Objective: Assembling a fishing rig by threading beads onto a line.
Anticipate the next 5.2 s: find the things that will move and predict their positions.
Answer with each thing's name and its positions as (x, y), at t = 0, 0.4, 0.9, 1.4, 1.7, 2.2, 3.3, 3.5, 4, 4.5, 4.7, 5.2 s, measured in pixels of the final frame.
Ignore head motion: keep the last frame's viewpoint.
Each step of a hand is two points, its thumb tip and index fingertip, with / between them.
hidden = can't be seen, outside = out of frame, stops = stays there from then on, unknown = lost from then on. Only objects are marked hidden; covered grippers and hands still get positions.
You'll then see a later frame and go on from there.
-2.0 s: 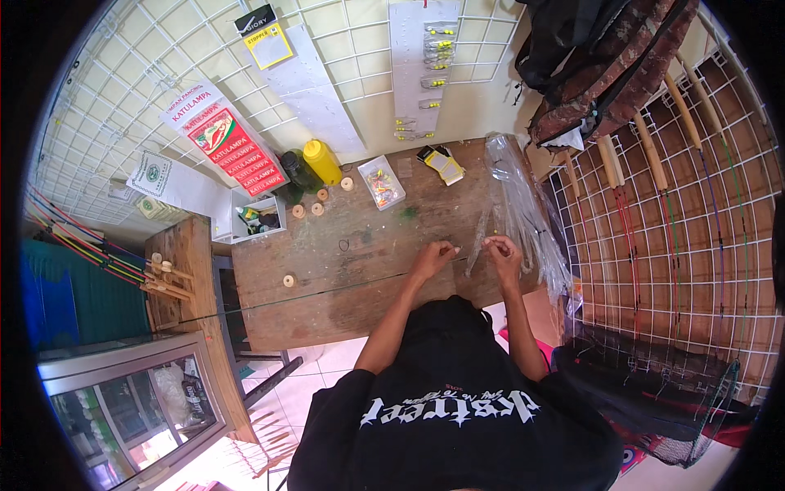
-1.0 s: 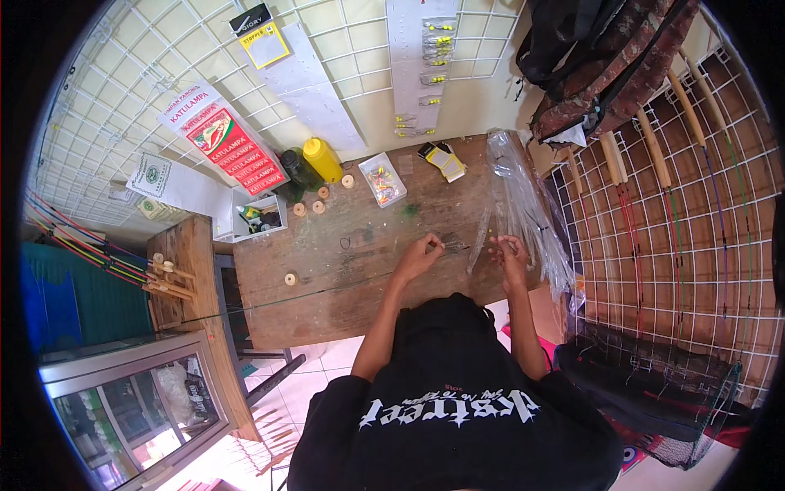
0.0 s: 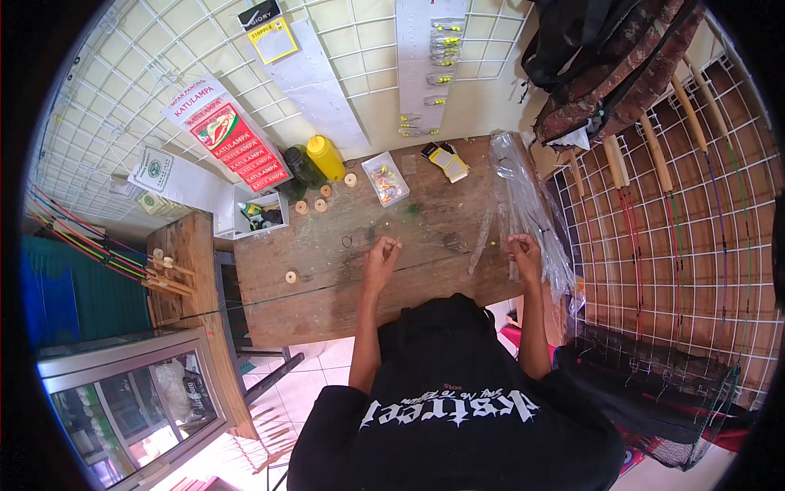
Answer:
thin fishing line: (455, 242) (481, 243) (489, 241) (486, 240) (485, 236) (491, 231) (492, 227) (484, 230) (484, 233) (482, 238) (482, 237) (477, 241)
left hand: (399, 246)/(395, 244) (470, 246)/(468, 228) (487, 248)/(488, 239) (479, 247)/(478, 241) (475, 243)/(472, 242) (474, 241)/(472, 245) (480, 232)/(479, 234) (479, 231)/(477, 233) (477, 231)/(474, 234) (480, 238)/(475, 237) (478, 230)/(473, 226) (477, 241)/(472, 233)
right hand: (509, 239)/(510, 239) (494, 237)/(494, 237) (493, 238)/(493, 237) (496, 237)/(496, 238) (502, 231)/(502, 231) (522, 220)/(522, 221) (514, 231)/(518, 218) (492, 242)/(491, 231) (493, 240)/(494, 234) (489, 244)/(490, 237) (485, 245)/(487, 240) (480, 246)/(484, 242)

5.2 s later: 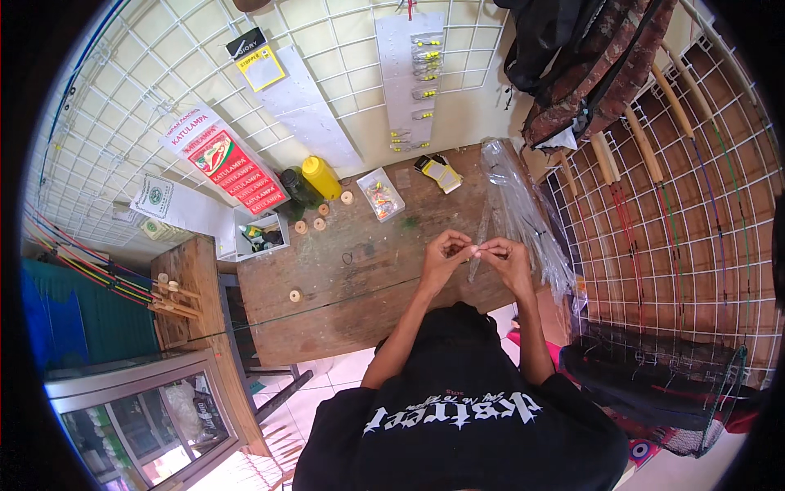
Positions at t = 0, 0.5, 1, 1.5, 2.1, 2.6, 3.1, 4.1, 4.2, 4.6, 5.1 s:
thin fishing line: (475, 249) (471, 252) (461, 254) (454, 256) (452, 248) (464, 245) (471, 256) (461, 256) (464, 259) (460, 267) (470, 268)
small yellow bead: hidden (467, 260) (470, 260) (467, 262) hidden hidden (455, 270) (473, 290) (474, 291) (480, 298) (480, 298)
left hand: (474, 248)/(469, 242) (469, 246)/(464, 232) (431, 234)/(425, 223) (426, 233)/(422, 219) (427, 232)/(423, 222) (450, 237)/(449, 227) (458, 254)/(453, 239) (441, 253)/(436, 244) (447, 259)/(443, 253) (449, 280)/(445, 274) (461, 277)/(457, 276)

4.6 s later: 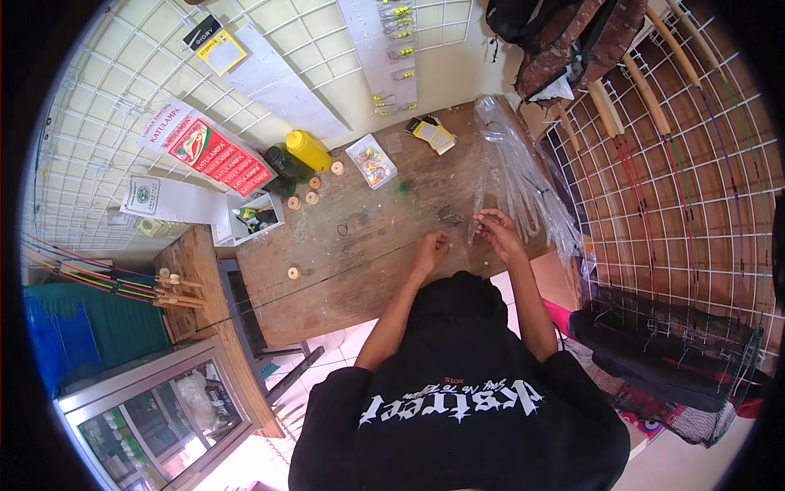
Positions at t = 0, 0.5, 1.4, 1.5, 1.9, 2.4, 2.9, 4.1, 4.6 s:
thin fishing line: (462, 231) (473, 231) (472, 247) (473, 247) (455, 234) (439, 227) (458, 216) (465, 226) (471, 223)
small yellow bead: (486, 261) (486, 261) (486, 261) (486, 261) (434, 240) (438, 228) (459, 228) (451, 234) hidden
left hand: (451, 245)/(448, 239) (462, 241)/(459, 240) (465, 264)/(464, 254) (465, 264)/(464, 254) (425, 249)/(425, 249) (402, 221)/(400, 225) (447, 204)/(447, 196) (465, 223)/(463, 222) (466, 225)/(463, 221)
right hand: (481, 216)/(482, 211) (486, 219)/(487, 215) (482, 222)/(483, 218) (483, 222)/(484, 218) (495, 217)/(496, 213) (484, 217)/(486, 213) (475, 220)/(472, 216) (469, 228)/(472, 223) (475, 223)/(478, 218)

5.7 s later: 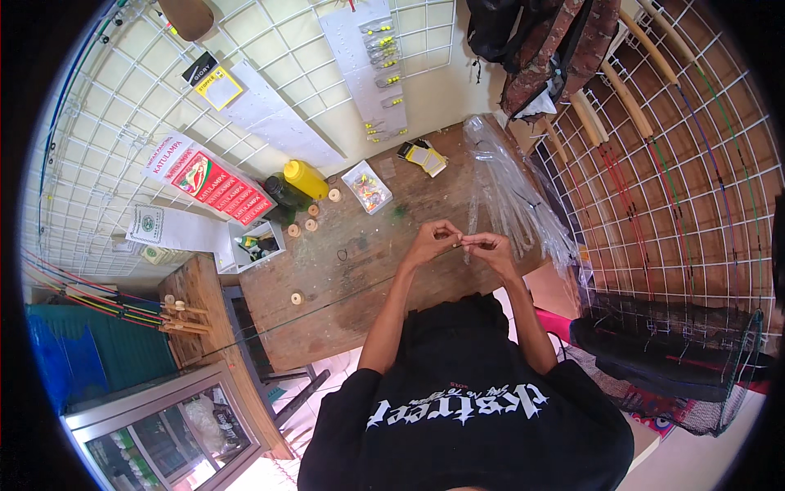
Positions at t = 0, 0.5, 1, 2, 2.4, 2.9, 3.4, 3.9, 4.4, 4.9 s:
thin fishing line: (461, 242) (464, 236) (473, 230) (481, 237) (494, 235) (494, 229) stops
small yellow bead: (455, 244) (451, 244) (439, 252) (491, 245) hidden hidden hidden hidden hidden hidden
left hand: (460, 237)/(459, 237) (453, 225)/(452, 221) (447, 225)/(444, 222) (436, 220)/(434, 218) (490, 244)/(490, 229) (478, 243)/(480, 238) (472, 245)/(473, 242) (469, 247)/(470, 245) stops
right hand: (467, 246)/(464, 240) (481, 247)/(479, 243) (514, 230)/(513, 227) (531, 228)/(531, 224) (505, 221)/(503, 218) (517, 206)/(515, 203) (522, 201)/(520, 199) (525, 201)/(524, 196) (531, 200)/(529, 197) (537, 201)/(537, 198)

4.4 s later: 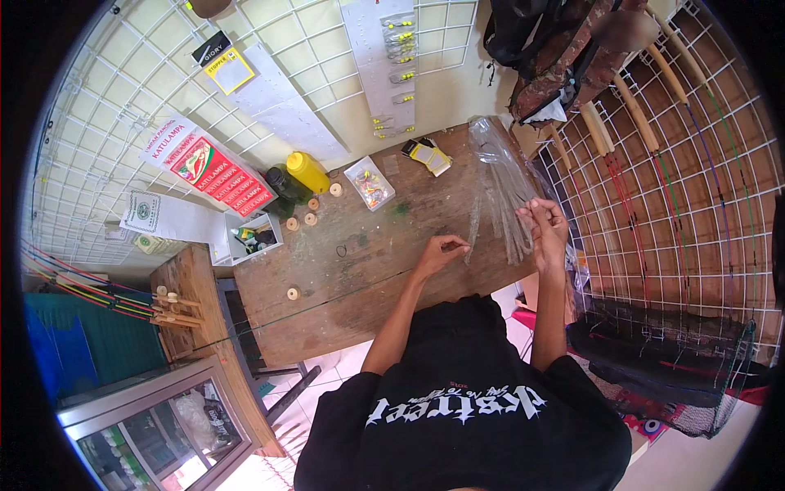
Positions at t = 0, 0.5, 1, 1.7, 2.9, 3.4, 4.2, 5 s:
thin fishing line: (494, 230) (497, 230) (498, 231) (507, 239) (404, 276) (403, 276) (403, 278) (400, 271)
small yellow bead: hidden hidden (464, 248) (499, 260) (417, 243) stops
left hand: (467, 250)/(467, 248) (466, 249)/(466, 247) (467, 254)/(465, 248) (426, 249)/(419, 233) (397, 285)/(392, 278) (397, 284)/(392, 276) (399, 279)/(393, 276) (398, 270)/(397, 260)
right hand: (535, 205)/(533, 201) (542, 206)/(541, 203) (544, 207)/(543, 205) (517, 217)/(516, 213) (415, 273)/(410, 266) (417, 274)/(410, 265) (408, 277)/(407, 270) (406, 276)/(402, 269)

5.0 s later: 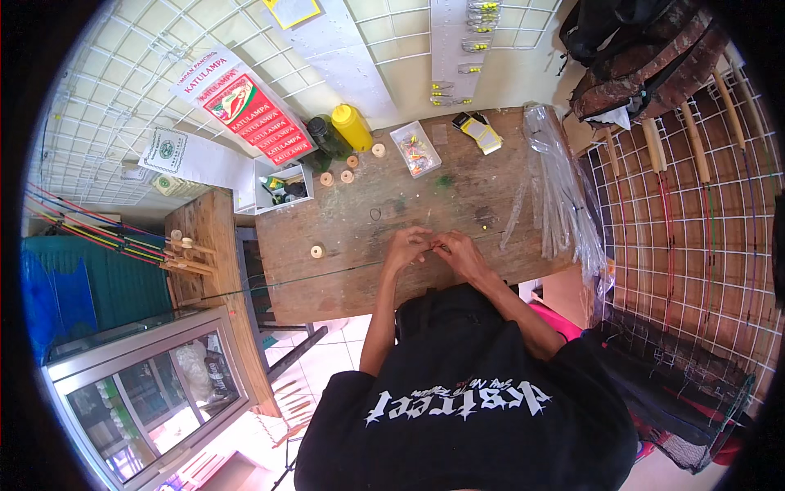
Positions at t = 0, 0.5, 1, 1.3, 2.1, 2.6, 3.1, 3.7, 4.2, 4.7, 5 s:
thin fishing line: (432, 244) (438, 246) (433, 249) (435, 250) (437, 251) (425, 251) (420, 252) stops
left hand: (430, 243)/(430, 233) (431, 243)/(428, 240) (426, 242)/(421, 242) (427, 241)/(420, 240) (423, 259)/(421, 252) (404, 260)/(403, 252) (390, 264)/(391, 254) (386, 265)/(386, 257) stops
right hand: (437, 250)/(435, 243) (446, 249)/(445, 242) (446, 250)/(446, 246) stops

